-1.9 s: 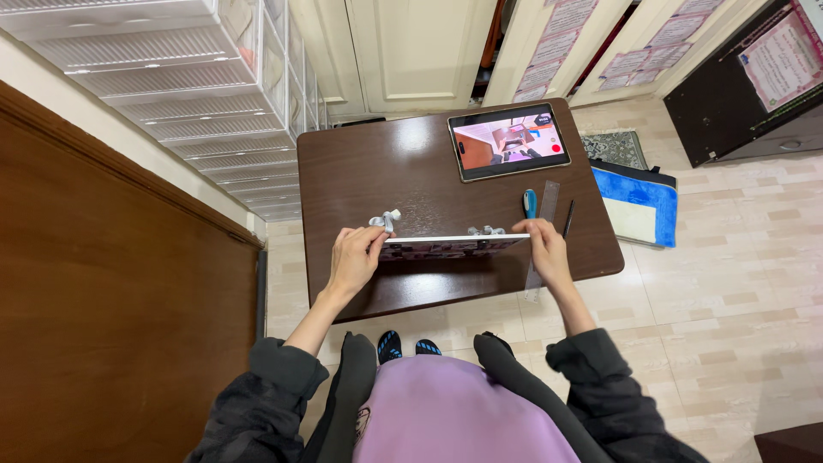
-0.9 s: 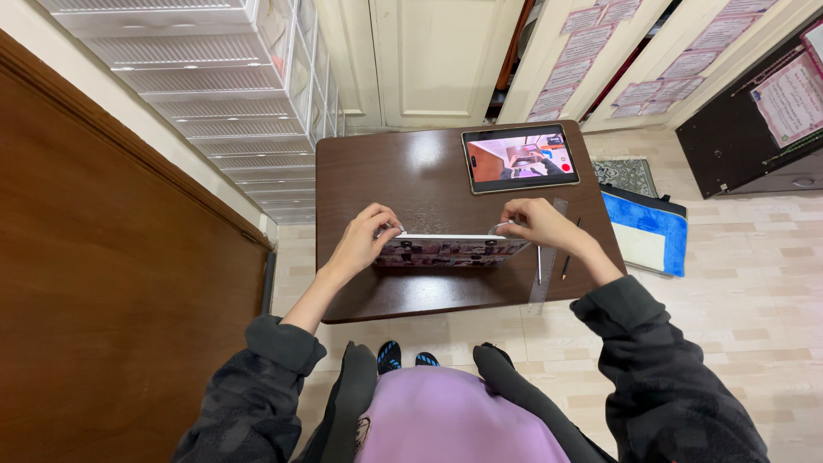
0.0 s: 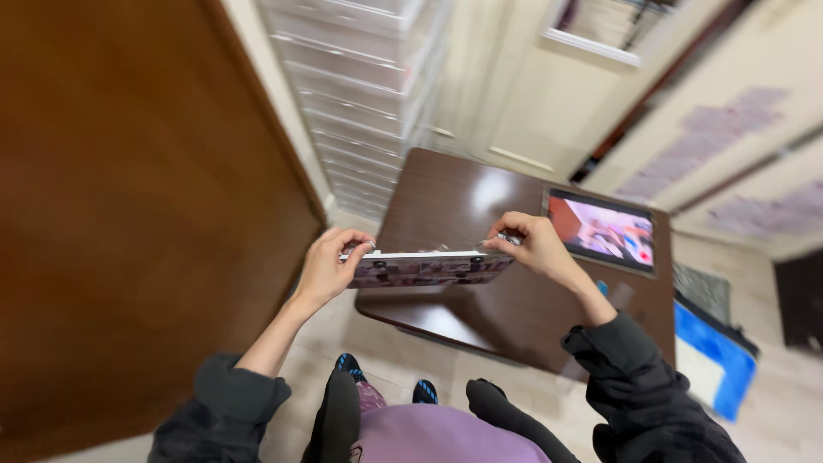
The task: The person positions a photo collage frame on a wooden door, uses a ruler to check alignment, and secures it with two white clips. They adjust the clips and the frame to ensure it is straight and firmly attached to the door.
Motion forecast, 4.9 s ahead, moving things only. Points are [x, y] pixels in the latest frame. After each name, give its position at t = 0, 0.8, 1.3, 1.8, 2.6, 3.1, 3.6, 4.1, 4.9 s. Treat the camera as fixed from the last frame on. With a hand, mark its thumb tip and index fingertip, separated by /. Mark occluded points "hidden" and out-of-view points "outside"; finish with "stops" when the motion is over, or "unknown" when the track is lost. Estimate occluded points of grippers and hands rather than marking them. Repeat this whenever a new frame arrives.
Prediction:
photo collage frame with white hanging loops: [427, 268] [120, 286] [102, 237] [154, 193] [190, 197] [312, 217] [412, 237] [476, 254] [497, 258]
clear plastic ruler: [612, 313] [612, 313] [612, 313] [612, 313] [612, 313] [612, 313] [612, 313] [612, 313] [625, 280]
left hand: [369, 244]/[368, 239] outside outside/[1, 260] [39, 212]/[40, 212] [78, 196]/[77, 194] [244, 182]/[244, 181] [363, 198]/[366, 196] [443, 215]/[443, 213] [461, 214]/[463, 214]
right hand: [488, 244]/[494, 239] [182, 189]/[181, 190] [163, 167]/[145, 162] [205, 141]/[204, 141] [256, 140]/[261, 155] [388, 204]/[390, 208] [476, 244]/[474, 248] [590, 296]/[588, 305] [588, 330]/[592, 334]

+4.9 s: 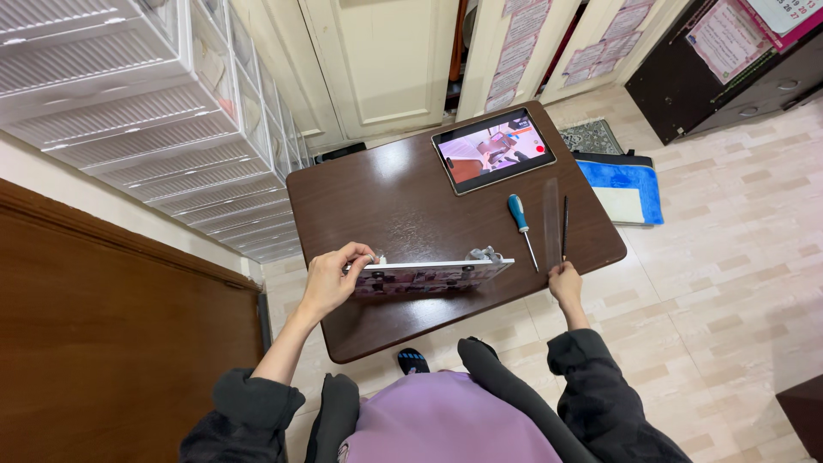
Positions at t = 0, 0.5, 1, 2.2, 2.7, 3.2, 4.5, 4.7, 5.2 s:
photo collage frame with white hanging loops: [426, 277] [378, 278] [194, 366] outside outside outside outside [7, 407] [269, 307]
clear plastic ruler: [552, 228] [511, 208] [75, 282] outside outside outside outside outside [184, 278]
left hand: [366, 255]/[369, 253] [315, 264]/[319, 260] [85, 394]/[92, 385] outside outside outside outside outside [205, 308]/[208, 304]
right hand: [550, 264]/[555, 265] [521, 242]/[528, 242] [277, 207]/[244, 184] outside outside outside outside [43, 248]/[22, 240] [358, 225]/[357, 214]

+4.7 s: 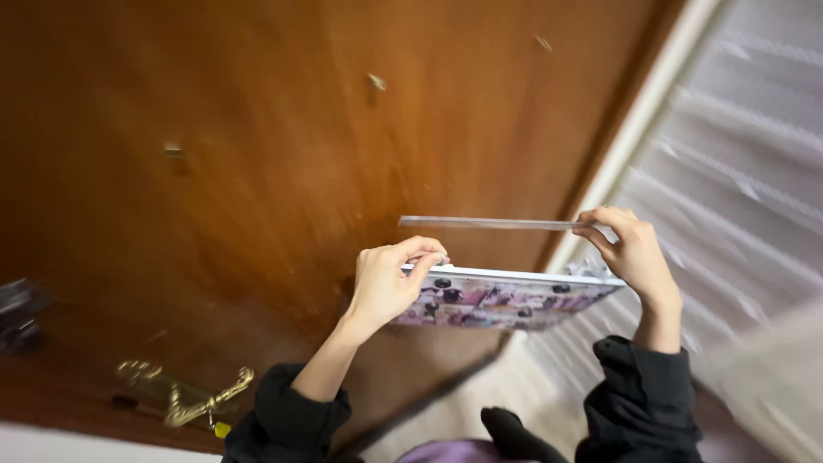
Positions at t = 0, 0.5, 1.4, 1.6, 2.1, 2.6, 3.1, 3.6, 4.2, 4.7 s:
photo collage frame with white hanging loops: [496, 301] outside outside outside outside outside outside outside outside [580, 375]
clear plastic ruler: [502, 224] outside outside outside outside outside outside outside outside hidden
left hand: [438, 253]/[442, 253] [607, 404]/[610, 404] outside outside outside outside outside outside outside [505, 319]/[498, 314]
right hand: [580, 233]/[584, 220] outside outside outside outside outside outside outside outside [719, 264]/[725, 263]

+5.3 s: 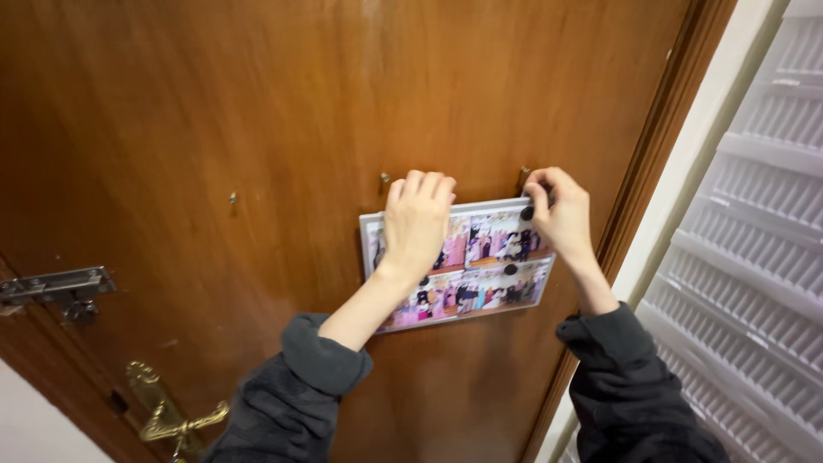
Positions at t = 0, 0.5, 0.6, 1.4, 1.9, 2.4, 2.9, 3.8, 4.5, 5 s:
left hand: [451, 198]/[449, 184] [522, 188]/[508, 189] [520, 189]/[507, 189] [517, 189]/[506, 186] [516, 189]/[505, 189] [512, 208]/[501, 204] [517, 209]/[506, 205] [515, 204]/[504, 199] stops
right hand: [532, 183]/[533, 182] [538, 169]/[537, 168] [538, 169]/[535, 169] [536, 165]/[531, 166] [532, 169]/[529, 168] [537, 195]/[533, 195] [540, 190]/[531, 184] [532, 183]/[522, 190] [538, 170]/[536, 162] [539, 166]/[541, 159]

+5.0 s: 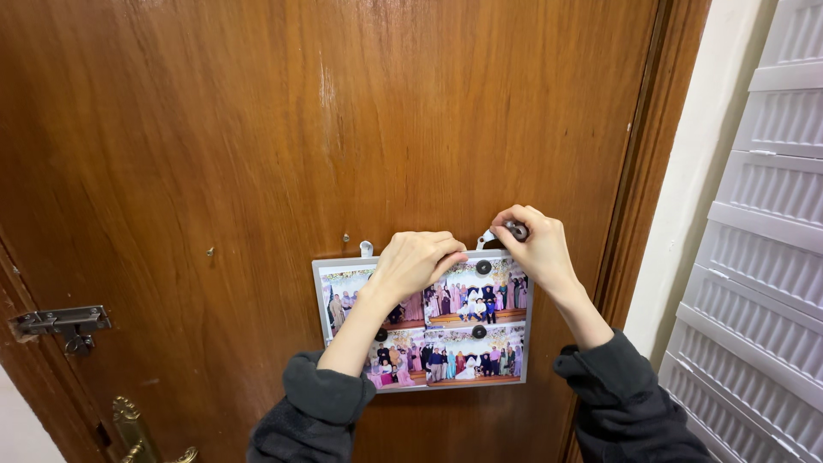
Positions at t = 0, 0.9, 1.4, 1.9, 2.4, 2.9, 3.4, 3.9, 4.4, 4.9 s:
right hand: [496, 227]/[499, 220] [492, 240]/[497, 235] [491, 245]/[493, 236] [491, 250]/[487, 247] [495, 253]/[483, 242] [493, 249]/[470, 239] [486, 254]/[474, 260] [490, 270]/[481, 265] [496, 277]/[486, 273] [495, 275]/[490, 258]

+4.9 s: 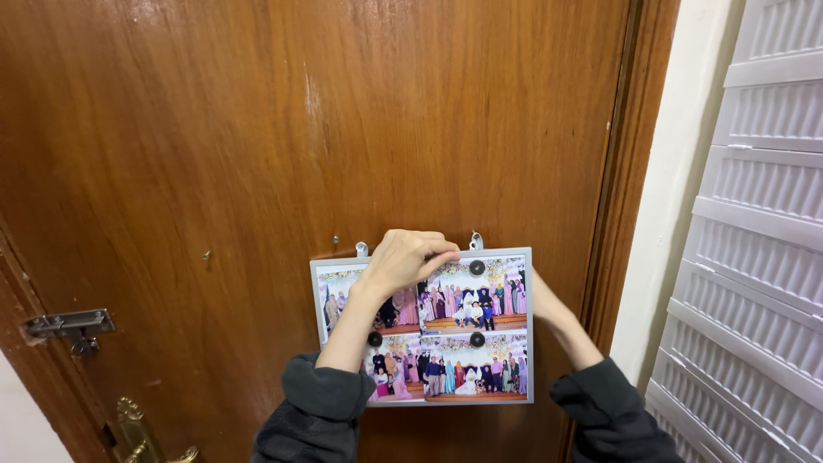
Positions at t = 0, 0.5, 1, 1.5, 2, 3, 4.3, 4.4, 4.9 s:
photo collage frame with white hanging loops: [422, 332] [419, 331] [417, 334] [415, 339] [418, 337] [425, 353] stops
left hand: [455, 256]/[453, 253] [457, 260]/[454, 256] [456, 265]/[450, 262] [456, 275]/[449, 270] [453, 275]/[449, 268] [340, 287]/[360, 279] [318, 265]/[322, 264] [320, 262]/[324, 260] [330, 285]/[343, 275]
right hand: [490, 280]/[485, 263] [488, 248]/[490, 241] [484, 245]/[484, 238] [478, 275]/[486, 259] [483, 270]/[488, 268] [489, 273]/[493, 274] stops

